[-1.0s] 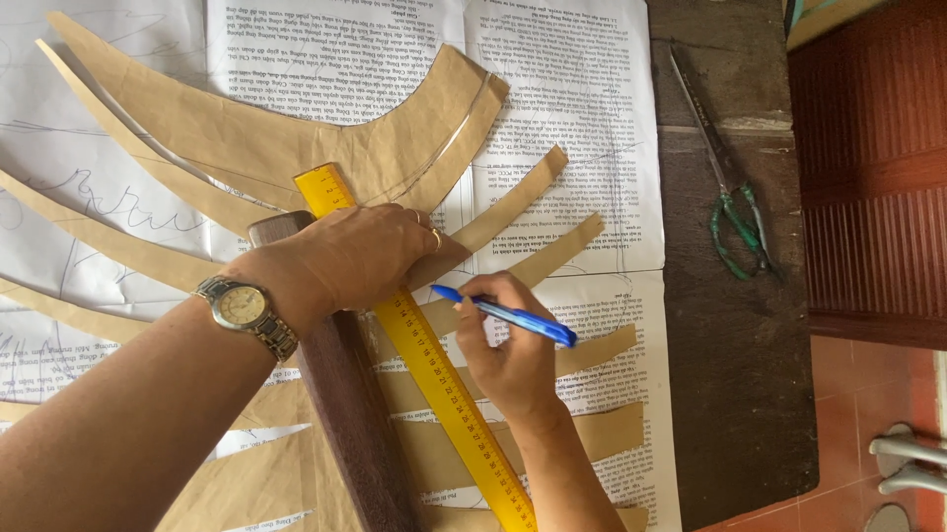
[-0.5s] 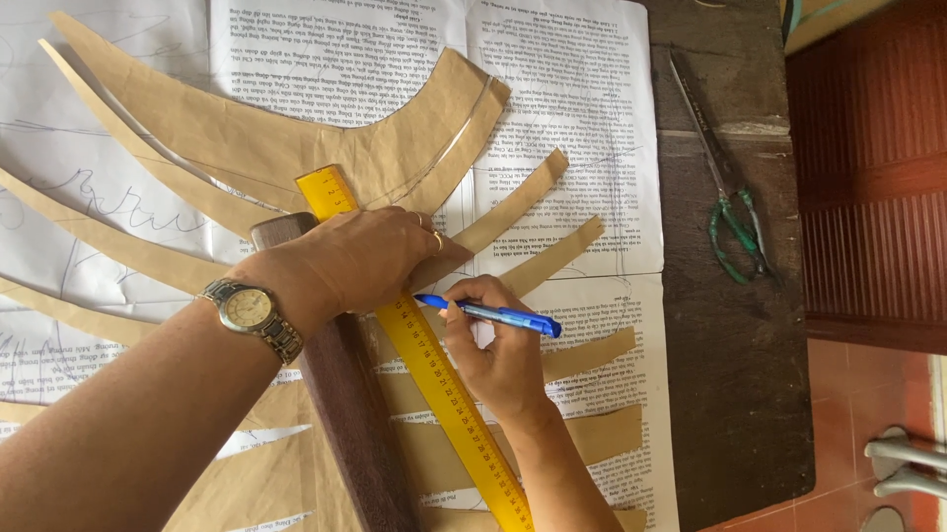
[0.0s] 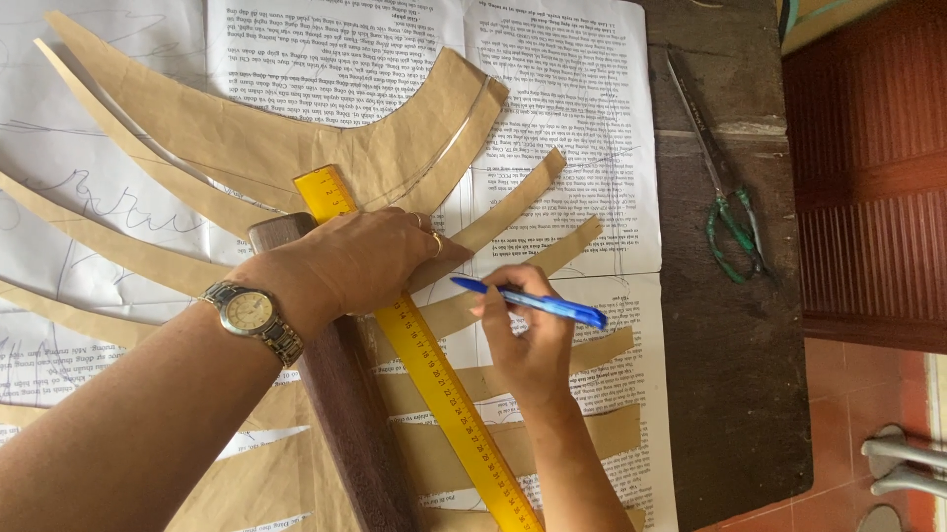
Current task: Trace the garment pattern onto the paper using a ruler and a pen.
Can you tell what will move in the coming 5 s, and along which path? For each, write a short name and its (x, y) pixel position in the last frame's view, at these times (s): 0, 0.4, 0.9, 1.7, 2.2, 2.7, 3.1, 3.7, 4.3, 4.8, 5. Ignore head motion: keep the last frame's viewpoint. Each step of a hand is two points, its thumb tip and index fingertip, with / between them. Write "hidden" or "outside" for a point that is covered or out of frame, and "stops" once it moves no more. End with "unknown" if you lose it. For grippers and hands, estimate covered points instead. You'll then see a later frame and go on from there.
blue ballpoint pen: (530, 300) (521, 312) (546, 324) (518, 315) (491, 299) (521, 286) (551, 273) (541, 274) (605, 240) (637, 223) (649, 216)
left hand: (395, 286)/(457, 260) (401, 297)/(454, 260) (449, 391)/(449, 331) (462, 409)/(431, 337) (491, 407)/(458, 343) (489, 398)/(464, 349) (507, 395)/(486, 330) (546, 382)/(504, 332) (556, 373)/(515, 337) (584, 366)/(544, 319) (593, 361)/(553, 305)
right hand: (485, 294)/(481, 289) (481, 305)/(477, 300) (517, 313)/(511, 295) (482, 322)/(473, 313) (453, 312)/(447, 307) (484, 300)/(478, 302) (517, 284)/(512, 281) (508, 289)/(502, 284) (570, 253)/(563, 247) (605, 237)/(596, 229) (618, 230)/(609, 223)

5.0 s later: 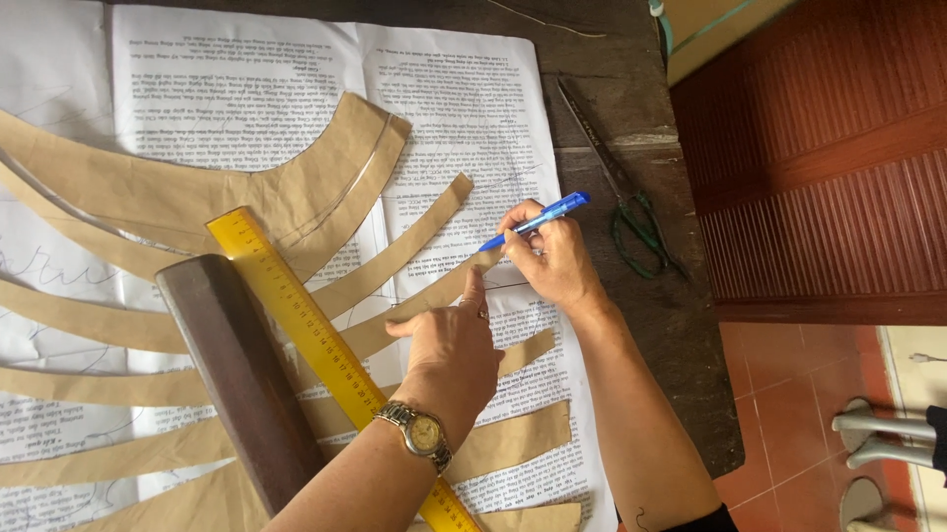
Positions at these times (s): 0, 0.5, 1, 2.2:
blue ballpoint pen: (534, 223) (543, 222) (528, 227) (569, 211)
left hand: (501, 358)/(465, 312) (508, 342)/(477, 309) (527, 329)/(491, 291) (530, 319)/(502, 285)
right hand: (509, 238)/(502, 232) (515, 235)/(507, 229) (500, 243)/(494, 239) (543, 220)/(535, 213)

